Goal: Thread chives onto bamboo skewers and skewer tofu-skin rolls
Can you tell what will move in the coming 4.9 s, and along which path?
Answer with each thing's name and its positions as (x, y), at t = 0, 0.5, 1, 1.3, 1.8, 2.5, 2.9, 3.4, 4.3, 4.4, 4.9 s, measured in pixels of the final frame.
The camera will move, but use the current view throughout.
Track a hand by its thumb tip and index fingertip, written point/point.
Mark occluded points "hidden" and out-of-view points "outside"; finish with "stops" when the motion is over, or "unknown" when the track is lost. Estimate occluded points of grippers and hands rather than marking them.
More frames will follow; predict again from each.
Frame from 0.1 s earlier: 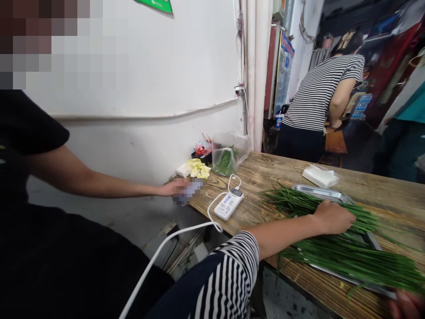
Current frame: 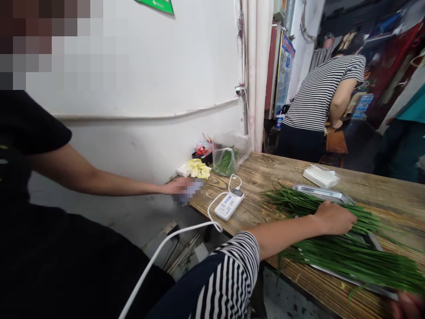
bunch of green chives: (355, 261) (355, 261) (355, 261) (355, 261) (357, 265) (351, 263) (350, 263) (348, 263) (343, 260) stops
left hand: (348, 223)/(345, 228) (350, 224)/(346, 227) (343, 226)/(344, 231) (351, 227)/(352, 228) (380, 242)/(384, 244) (379, 242)/(385, 244) (381, 241)/(386, 242) (374, 249)/(386, 253) (350, 232)/(352, 237) (353, 232)/(359, 235) (357, 231)/(357, 232)

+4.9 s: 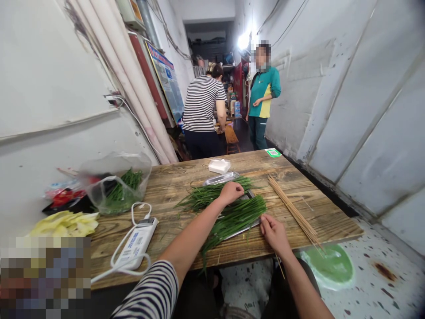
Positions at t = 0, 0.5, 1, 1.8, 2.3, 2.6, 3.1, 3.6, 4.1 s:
left hand: (242, 193)/(244, 193) (248, 191)/(250, 192) (252, 191)/(254, 191) (252, 191)/(253, 193) (252, 191)/(254, 194) (254, 197)/(257, 197) (240, 202)/(242, 201) (241, 197)/(244, 195) (247, 194)/(248, 196)

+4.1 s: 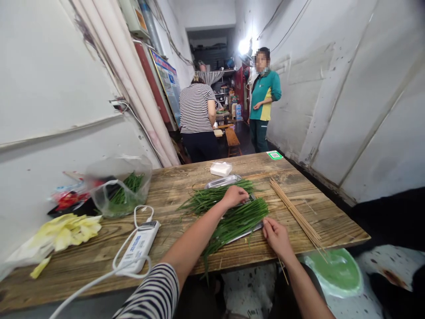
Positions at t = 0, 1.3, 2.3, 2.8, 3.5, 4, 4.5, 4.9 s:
left hand: (248, 197)/(249, 199) (246, 194)/(246, 193) (244, 190)/(243, 192) (250, 189)/(250, 191) (254, 194)/(254, 194) stops

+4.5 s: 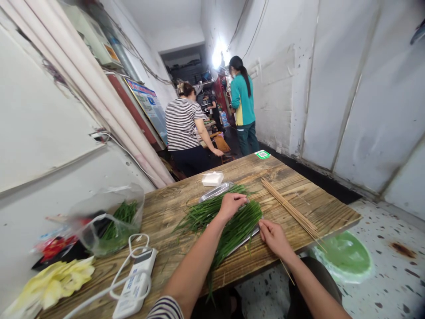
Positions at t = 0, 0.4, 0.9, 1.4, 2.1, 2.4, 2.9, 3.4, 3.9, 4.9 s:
left hand: (247, 199)/(247, 198) (246, 198)/(248, 198) (247, 199)/(248, 199) (246, 199)/(248, 198) (235, 206)/(236, 205) (237, 200)/(239, 201) (244, 199)/(246, 198) (246, 199)/(249, 199) (246, 199)/(248, 199) (247, 203)/(251, 202)

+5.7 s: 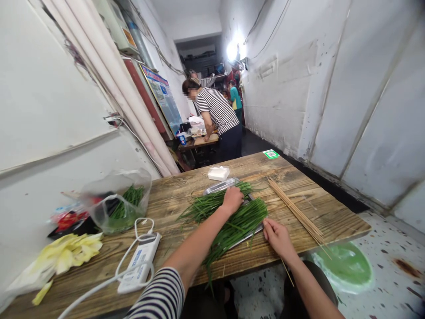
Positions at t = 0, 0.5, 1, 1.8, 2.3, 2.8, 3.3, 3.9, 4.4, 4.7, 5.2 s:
left hand: (243, 200)/(242, 199) (242, 199)/(242, 199) (236, 199)/(235, 198) (240, 196)/(241, 199) (248, 197)/(252, 197) (250, 197)/(254, 197) (240, 193)/(244, 194) (237, 196)/(237, 198) (238, 196)/(240, 195) (242, 199)/(243, 199) (242, 194)/(244, 198)

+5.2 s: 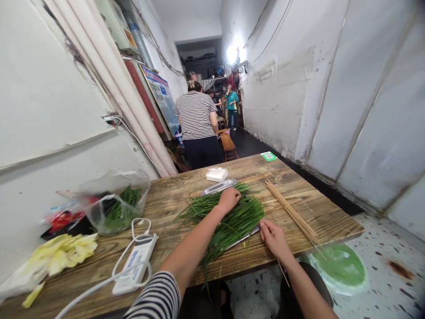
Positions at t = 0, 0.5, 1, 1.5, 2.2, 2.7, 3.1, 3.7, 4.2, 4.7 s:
left hand: (240, 196)/(241, 199) (247, 195)/(249, 196) (247, 197)/(250, 197) (247, 198)/(251, 197) (249, 202)/(252, 200) (242, 203)/(241, 203) (248, 200)/(246, 201) (246, 195)/(245, 193) (243, 195)/(245, 197) (248, 197)/(250, 200)

